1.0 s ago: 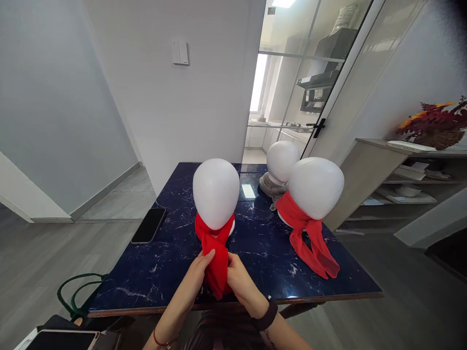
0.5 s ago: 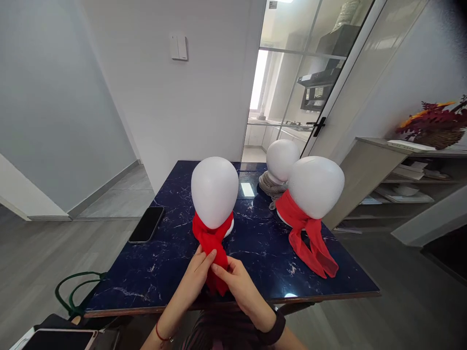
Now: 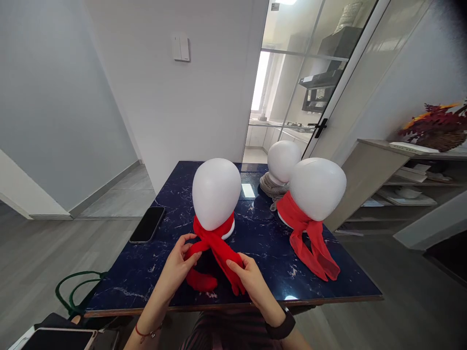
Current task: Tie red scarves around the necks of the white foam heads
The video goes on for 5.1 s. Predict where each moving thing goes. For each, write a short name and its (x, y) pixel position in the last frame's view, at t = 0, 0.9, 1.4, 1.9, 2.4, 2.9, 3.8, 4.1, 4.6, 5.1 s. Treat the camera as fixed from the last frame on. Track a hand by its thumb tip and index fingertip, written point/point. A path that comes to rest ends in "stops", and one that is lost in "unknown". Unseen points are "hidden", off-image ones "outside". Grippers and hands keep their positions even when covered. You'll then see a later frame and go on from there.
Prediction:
bright red scarf: (216, 246) (214, 245) (215, 246) (216, 249) (216, 243) (214, 239) (212, 241) (211, 238) stops
left hand: (203, 250)/(197, 237) (201, 250)/(209, 234) (208, 248)/(218, 233) (209, 246)/(216, 235) (206, 244)/(210, 239) (207, 244)/(208, 237) (207, 247)/(204, 243) (191, 242)/(188, 238) (165, 238)/(148, 232) (206, 242)/(206, 238)
right hand: (226, 259)/(227, 263) (219, 274)/(214, 266) (217, 264)/(213, 264) (225, 238)/(224, 237) (214, 257)/(209, 232) (211, 238)/(210, 237) (213, 232)/(211, 236) stops

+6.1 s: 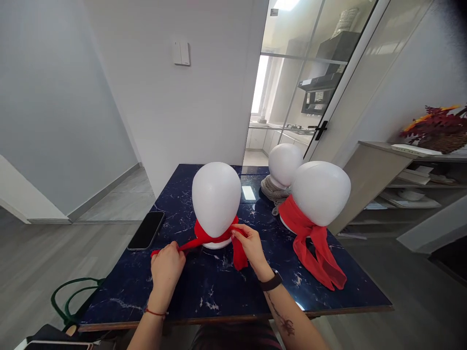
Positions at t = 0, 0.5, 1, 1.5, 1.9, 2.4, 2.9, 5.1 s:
white foam head: (216, 198) (216, 198) (216, 198) (216, 198) (216, 198) (216, 198) (216, 198) (412, 256)
bright red scarf: (216, 239) (217, 241) (218, 253) (219, 254) (216, 257) (215, 261) (215, 261) (376, 304)
left hand: (178, 250)/(178, 254) (214, 260)/(213, 261) (208, 242)/(211, 247) (207, 238)/(204, 241) (210, 246)/(203, 238) (198, 255)/(190, 244) (200, 266)/(197, 254) unknown
right hand: (233, 230)/(231, 227) (227, 239)/(228, 234) (223, 242)/(225, 246) (229, 239)/(225, 246) (219, 265)/(223, 256) (236, 274)/(236, 265) (246, 285)/(239, 282) (389, 306)/(371, 283)

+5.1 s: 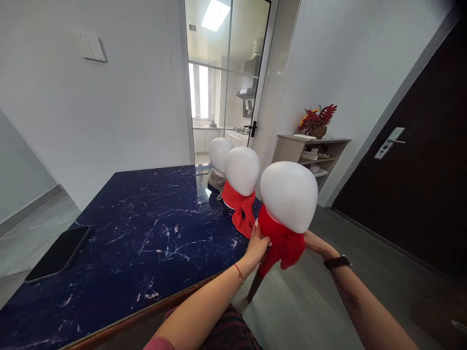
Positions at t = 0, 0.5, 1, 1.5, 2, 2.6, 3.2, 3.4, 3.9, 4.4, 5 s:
white foam head: (288, 198) (271, 197) (276, 199) stops
bright red scarf: (281, 240) (265, 237) (271, 239) stops
right hand: (285, 237)/(279, 228) (270, 224)/(269, 216) unknown

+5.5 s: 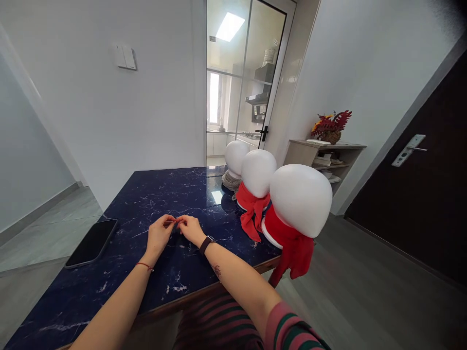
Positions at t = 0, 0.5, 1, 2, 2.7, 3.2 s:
left hand: (175, 222)/(176, 221) (178, 221)/(177, 223) (174, 221)/(176, 221) (175, 223)/(176, 220) (186, 246)/(190, 241) (179, 253)/(182, 247)
right hand: (181, 225)/(173, 223) (181, 225)/(176, 224) (181, 225)/(173, 222) (181, 225)/(175, 225) (187, 250)/(182, 245) (184, 255)/(177, 250)

